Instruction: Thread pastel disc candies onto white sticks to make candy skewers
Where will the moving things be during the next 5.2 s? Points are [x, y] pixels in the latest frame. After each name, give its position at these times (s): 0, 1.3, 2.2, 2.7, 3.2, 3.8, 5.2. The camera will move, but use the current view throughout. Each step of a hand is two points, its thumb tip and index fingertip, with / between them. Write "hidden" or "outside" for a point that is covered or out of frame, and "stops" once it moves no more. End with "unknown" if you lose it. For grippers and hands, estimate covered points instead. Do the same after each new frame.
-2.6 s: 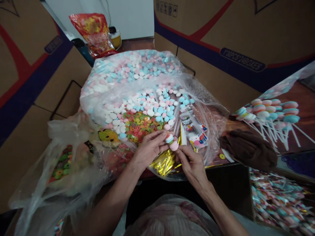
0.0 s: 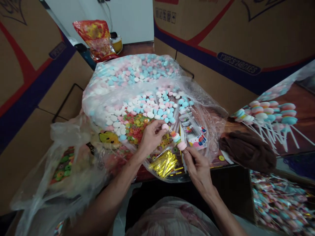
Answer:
candy skewer on white stick: [179, 142] [174, 143] [233, 127] [287, 108] [273, 111] [273, 111] hidden
white skewer stick: hidden hidden hidden hidden hidden [182, 132] [179, 125]
orange gummy ring: [175, 136] [171, 138] [224, 122] hidden hidden hidden hidden
pale pink disc candy: [165, 127] [169, 132] [221, 118] hidden hidden hidden hidden
left hand: [168, 129]/[167, 125] [167, 132]/[170, 129] [167, 130]/[166, 124] [167, 132]/[169, 130] [167, 133]/[171, 130] [171, 121]/[177, 121] [169, 131]/[171, 126]
right hand: [185, 152]/[182, 156] [179, 150]/[178, 158] [241, 142]/[236, 152] [277, 116]/[277, 115] [179, 141]/[179, 139] [186, 144]/[182, 143] [172, 132]/[173, 133]

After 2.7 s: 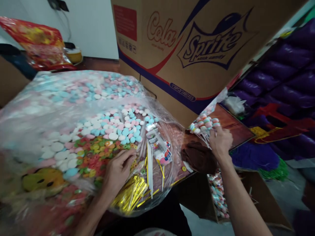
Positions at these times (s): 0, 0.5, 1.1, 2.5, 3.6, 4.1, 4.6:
candy skewer on white stick: [215, 124] [208, 128] [208, 128] hidden hidden hidden hidden
white skewer stick: hidden hidden [149, 152] [144, 148] [136, 165] [139, 161] [151, 161]
pink and blue disc candy: hidden hidden hidden [135, 156] [129, 155] [136, 159] [148, 158]
left hand: [133, 156]/[136, 152] [134, 156]/[138, 152] [137, 142]/[144, 141] [134, 155]/[137, 149] [128, 157]/[130, 150] [133, 162]/[139, 154] [135, 154]/[137, 156]
right hand: [212, 129]/[212, 128] [148, 162]/[147, 160] [154, 165]/[150, 164] [137, 157]/[139, 157] [141, 171]/[135, 171] [138, 164]/[134, 167] [150, 164]/[148, 168]

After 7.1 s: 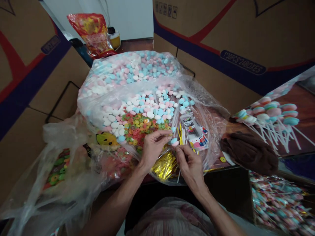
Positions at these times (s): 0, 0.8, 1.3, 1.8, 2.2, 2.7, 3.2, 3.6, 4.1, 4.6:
white skewer stick: [176, 145] [191, 140] [193, 140] [180, 146] [178, 146] [176, 146] [175, 144] [174, 144] [175, 141] [177, 141]
pink and blue disc candy: [174, 142] [190, 137] [192, 138] [178, 143] [177, 143] [175, 143] [174, 142] [173, 141] [174, 139] [176, 140]
left hand: [172, 136]/[171, 133] [171, 142]/[176, 141] [175, 133]/[180, 132] [171, 131]/[169, 126] [171, 132]/[172, 126] [168, 136]/[172, 130] [167, 137]/[173, 131] [169, 134]/[172, 130] [170, 137]/[174, 130] [160, 126]/[164, 122]
right hand: [178, 149]/[174, 153] [192, 141]/[191, 151] [193, 142]/[192, 152] [182, 148]/[179, 155] [180, 149]/[178, 155] [177, 147]/[177, 156] [175, 145]/[177, 155] [176, 145]/[176, 155] [176, 143]/[174, 150] [180, 148]/[177, 151]

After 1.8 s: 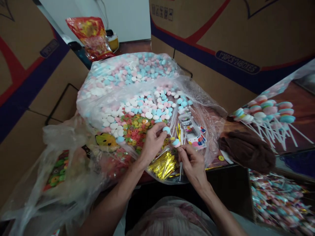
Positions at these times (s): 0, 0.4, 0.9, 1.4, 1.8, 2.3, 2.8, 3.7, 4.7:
white skewer stick: [178, 146] [176, 146] [174, 145] [173, 144] [172, 143] [173, 141] stops
left hand: [169, 131]/[167, 126] [169, 132]/[170, 126] [167, 136]/[170, 130] [166, 137]/[171, 131] [167, 134]/[170, 130] [168, 137]/[172, 131] [159, 126]/[163, 122] [160, 128]/[164, 127] [164, 124]/[166, 125]
right hand: [180, 148]/[178, 155] [178, 148]/[176, 155] [175, 147]/[176, 156] [173, 145]/[175, 155] [174, 145]/[174, 154] [174, 143]/[172, 150] [178, 148]/[175, 151] stops

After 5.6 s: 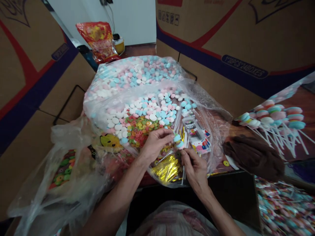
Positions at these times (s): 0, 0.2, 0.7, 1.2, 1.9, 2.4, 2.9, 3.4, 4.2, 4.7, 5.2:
blue disc candy: [177, 138] [176, 137] [173, 138] [173, 138] [174, 138] [175, 138] [181, 144] [183, 141] [180, 140] stops
green gummy ring: [173, 133] [172, 131] [170, 128] [171, 129] [173, 131] [173, 132] [179, 139] [181, 137] [178, 136] stops
left hand: [176, 135]/[174, 133] [173, 132]/[173, 131] [170, 128]/[171, 126] [172, 130]/[174, 128] [174, 131]/[174, 127] [174, 131]/[175, 128] [182, 136]/[181, 132] [161, 130]/[164, 127] [160, 124]/[162, 124] [167, 120]/[171, 116] [165, 121]/[169, 118]

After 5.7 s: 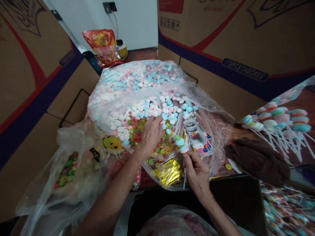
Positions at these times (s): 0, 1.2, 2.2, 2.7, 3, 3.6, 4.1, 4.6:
white skewer stick: [184, 148] [187, 148] [192, 148] [191, 148] stops
pink and blue disc candy: [184, 149] [187, 149] stops
blue disc candy: [180, 142] [185, 142] [190, 141] [189, 140] [189, 141] stops
green gummy ring: [178, 138] [183, 137] [188, 136] [188, 136] [187, 136] [185, 136] stops
left hand: [158, 124]/[163, 124] [167, 125]/[171, 126] [170, 141]/[173, 143] [175, 140]/[177, 144] [174, 141]/[175, 144] [172, 137]/[171, 136] [176, 145]/[179, 146] [177, 146]/[178, 147]
right hand: [185, 154]/[183, 161] [188, 155]/[185, 160] [192, 155]/[189, 160] [191, 154]/[188, 160] stops

